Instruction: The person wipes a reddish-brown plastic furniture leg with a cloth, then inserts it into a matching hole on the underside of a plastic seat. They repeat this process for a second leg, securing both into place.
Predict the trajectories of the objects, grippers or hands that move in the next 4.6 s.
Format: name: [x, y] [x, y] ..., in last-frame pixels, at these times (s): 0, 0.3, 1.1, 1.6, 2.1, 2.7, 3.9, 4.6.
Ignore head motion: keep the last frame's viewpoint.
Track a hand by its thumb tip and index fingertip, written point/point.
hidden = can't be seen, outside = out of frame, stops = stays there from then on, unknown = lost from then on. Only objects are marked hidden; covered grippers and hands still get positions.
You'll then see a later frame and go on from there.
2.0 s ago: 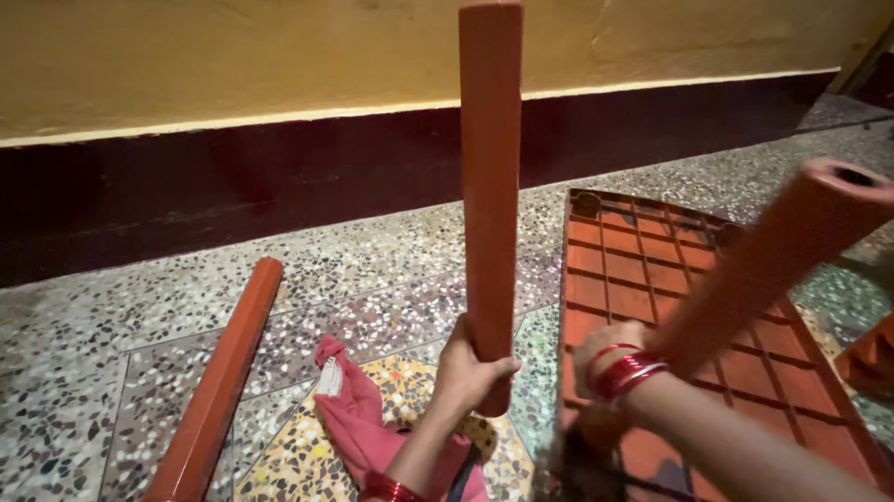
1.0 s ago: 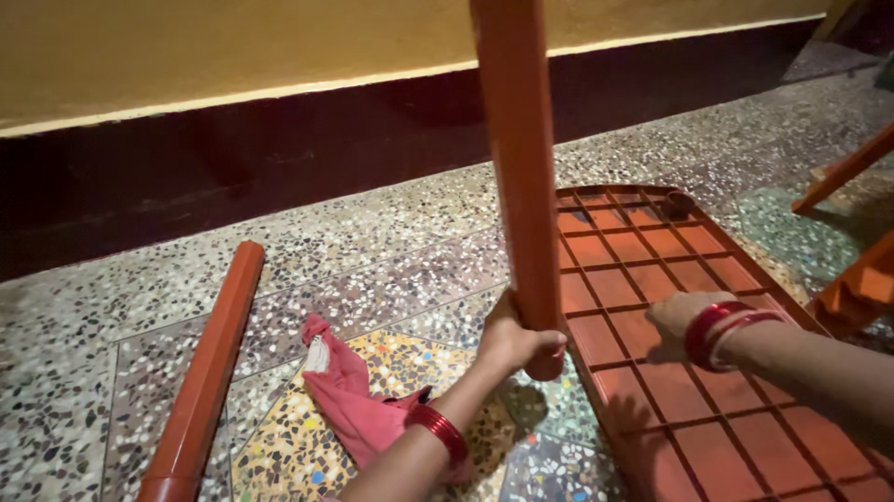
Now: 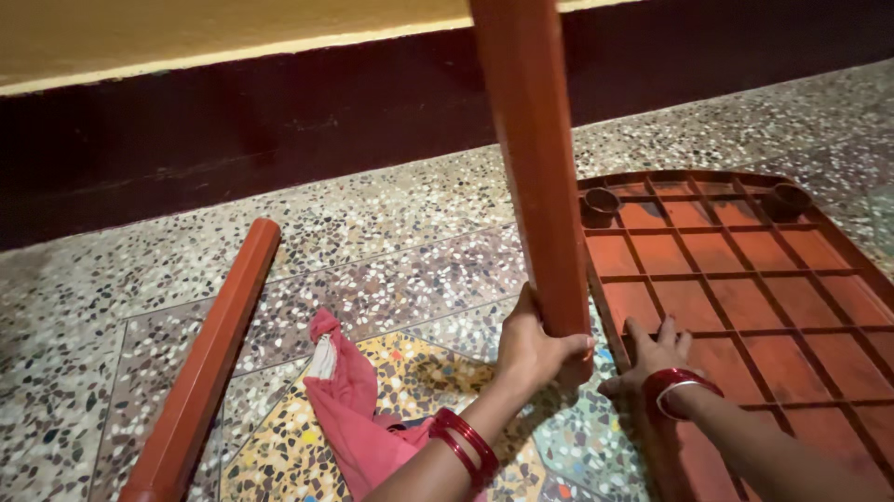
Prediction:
reddish-brown plastic leg: [539, 174] [515, 172] [484, 154] [471, 172] [467, 184] [459, 135] [474, 168] [473, 169]
reddish-brown ribbed plastic seat: [761, 349] [737, 341] [653, 336] [635, 292] [636, 288] [637, 305] stops
left hand: [592, 341]/[551, 294] [577, 333]/[534, 284] [553, 298]/[507, 254] [536, 324]/[493, 277] [535, 338]/[494, 293] [488, 318]/[457, 253] [463, 326]/[438, 289] [461, 326]/[431, 286]
right hand: [608, 396]/[635, 323] [610, 379]/[617, 321] [566, 438]/[520, 393] [652, 412]/[581, 400] [636, 420]/[599, 375] [558, 363]/[526, 319] [548, 375]/[502, 340] [452, 315]/[451, 257]

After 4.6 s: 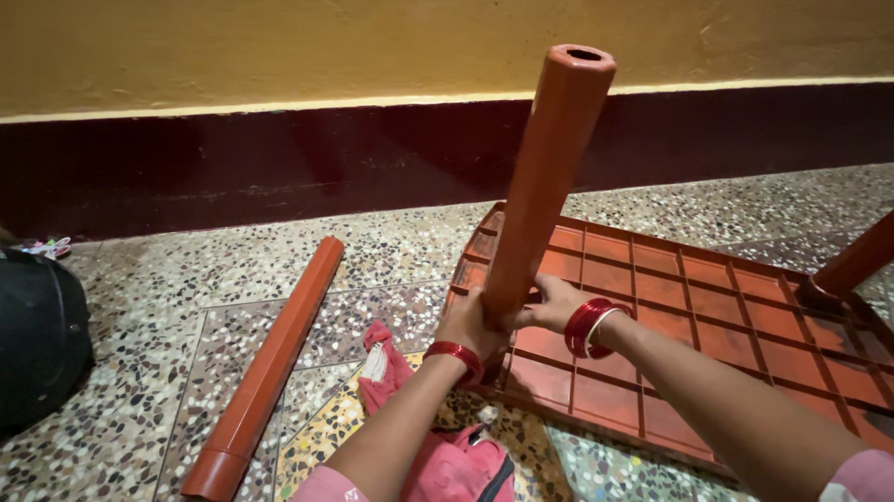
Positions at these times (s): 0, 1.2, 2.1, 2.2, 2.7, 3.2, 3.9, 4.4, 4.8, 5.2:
reddish-brown plastic leg: [534, 206] [532, 223] [529, 218] [528, 219] [520, 221] [529, 221] [521, 222] [521, 220] [521, 222] [520, 215]
left hand: [509, 337]/[485, 301] [524, 321]/[505, 285] [518, 308]/[510, 277] [519, 323]/[506, 272] [531, 320]/[503, 289] [511, 332]/[499, 294] [518, 318]/[509, 280] [523, 315]/[489, 273] [523, 309]/[513, 273] [523, 312]/[514, 269]
right hand: [507, 324]/[506, 277] [495, 303]/[514, 263] [499, 295]/[505, 246] [506, 297]/[504, 252] [499, 292]/[505, 239] [501, 289]/[511, 246] [490, 287]/[509, 240] [501, 289]/[506, 239] [498, 288]/[507, 236] [506, 300]/[503, 249]

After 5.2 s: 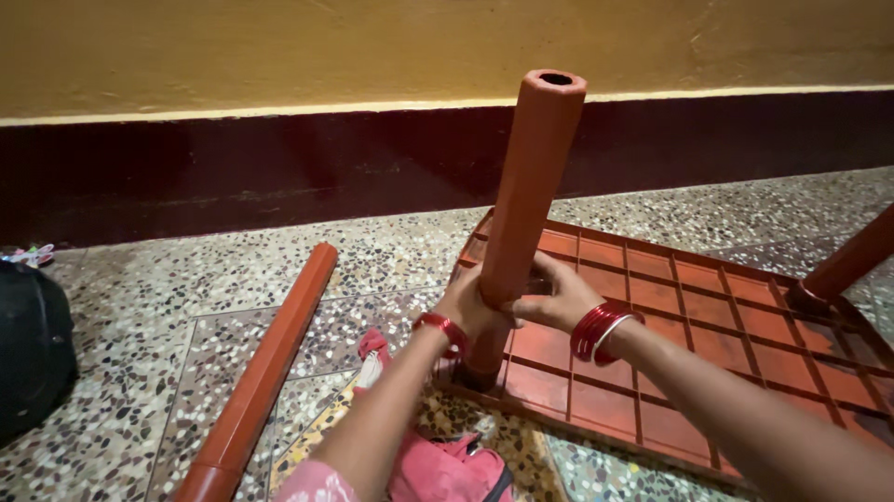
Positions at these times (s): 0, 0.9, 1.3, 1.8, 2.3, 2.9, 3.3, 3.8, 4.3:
reddish-brown plastic leg: [520, 223] [526, 221] [529, 223] [530, 224] [525, 221] [535, 218] [545, 204] [553, 212] [617, 217]
left hand: [522, 321]/[513, 277] [531, 317]/[505, 288] [510, 332]/[515, 310] [525, 325]/[519, 293] [521, 333]/[511, 292] [526, 325]/[521, 296] [528, 318]/[508, 262] [536, 319]/[514, 270] [476, 346]/[474, 324]
right hand: [505, 309]/[503, 257] [502, 299]/[510, 255] [503, 303]/[507, 260] [491, 300]/[509, 256] [498, 300]/[506, 258] [498, 291]/[503, 261] [499, 250]/[516, 224] [521, 248]/[541, 204] [597, 199]/[615, 202]

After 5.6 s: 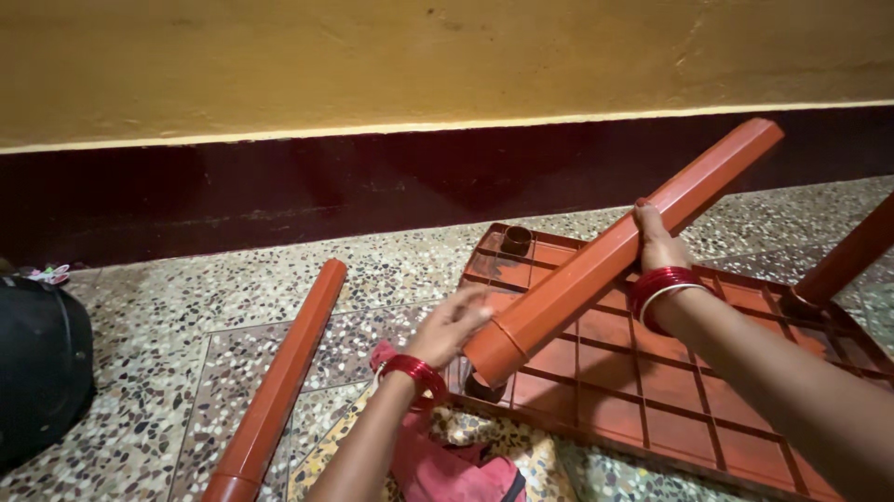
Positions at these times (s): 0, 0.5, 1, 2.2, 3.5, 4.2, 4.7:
reddish-brown plastic leg: [617, 251] [623, 240] [624, 239] [641, 232] [680, 228] [666, 242] [669, 240]
left hand: [484, 312]/[485, 297] [529, 325]/[534, 314] [550, 342]/[546, 329] [556, 334]/[554, 329] [549, 331]/[548, 299] [572, 343]/[562, 341] [565, 341]/[554, 338]
right hand: [643, 202]/[638, 226] [588, 230]/[611, 237] [587, 219]/[604, 227] [596, 227]/[620, 223] [638, 208]/[671, 232] [624, 233]/[684, 237] [626, 228]/[684, 230]

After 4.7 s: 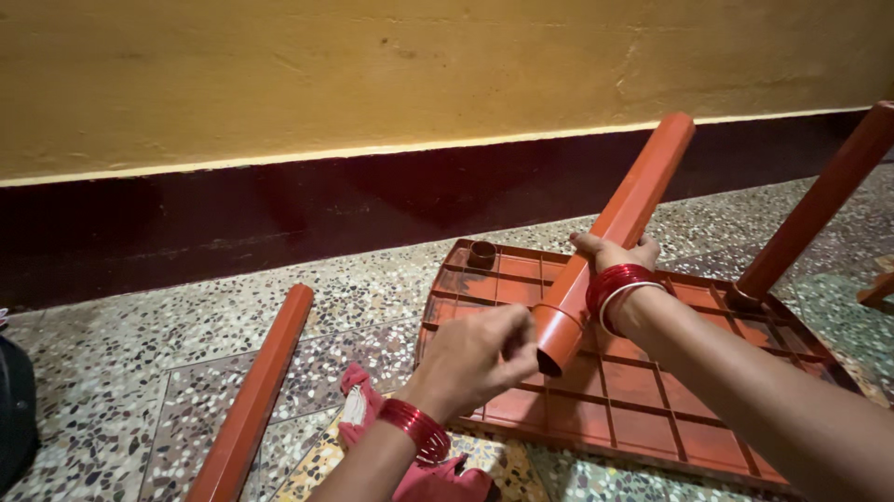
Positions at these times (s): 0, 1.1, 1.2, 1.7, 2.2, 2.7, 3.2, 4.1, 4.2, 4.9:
reddish-brown plastic leg: [612, 244] [604, 227] [601, 211] [558, 197] [592, 197] [606, 216] [532, 288] [515, 350] [513, 357] [521, 364]
pink cloth: [419, 477] [419, 477] [419, 477] [419, 477] [419, 477] [424, 437] [450, 453] [450, 462] [450, 466] [451, 470]
left hand: [524, 346]/[514, 345] [510, 315]/[505, 314] [551, 364]/[521, 305] [559, 379]/[570, 347] [445, 338]/[453, 340] [359, 366]/[352, 369] [473, 382]/[471, 378] [470, 390]/[472, 386] [471, 389]/[476, 382] [472, 399]/[470, 388]
right hand: [575, 236]/[629, 234] [567, 231]/[603, 233] [556, 222]/[584, 229] [537, 209]/[519, 197] [536, 253]/[541, 245] [554, 287]/[574, 273] [514, 342]/[526, 329] [501, 374]/[502, 375] [499, 375]/[500, 377] [508, 379]/[509, 380]

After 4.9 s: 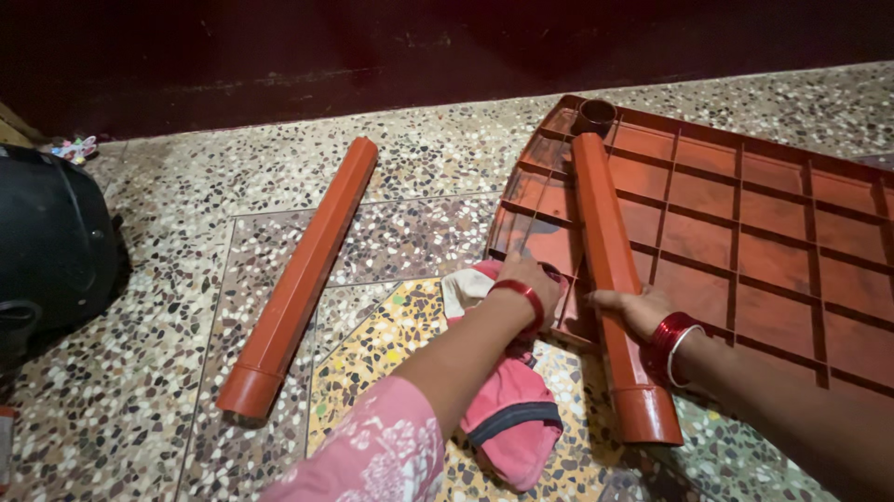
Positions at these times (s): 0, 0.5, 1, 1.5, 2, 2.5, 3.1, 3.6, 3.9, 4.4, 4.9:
pink cloth: [508, 395] [509, 393] [509, 374] [502, 332] [509, 322] [520, 332] [511, 354] [520, 353] [519, 353] [521, 345] [520, 356]
left hand: [544, 311]/[543, 296] [548, 302]/[544, 295] [538, 314]/[550, 297] [495, 235]/[483, 232] [559, 298]/[567, 274] [572, 289]/[569, 265] [565, 307]/[557, 263] [577, 288]/[530, 260] [531, 260]/[525, 255] [580, 284]/[559, 266] [540, 302]/[546, 297]
right hand: [594, 295]/[594, 295] [598, 291]/[597, 290] [597, 286]/[595, 286] [595, 287]/[596, 286] [596, 287]/[596, 289] [601, 283]/[597, 283] stops

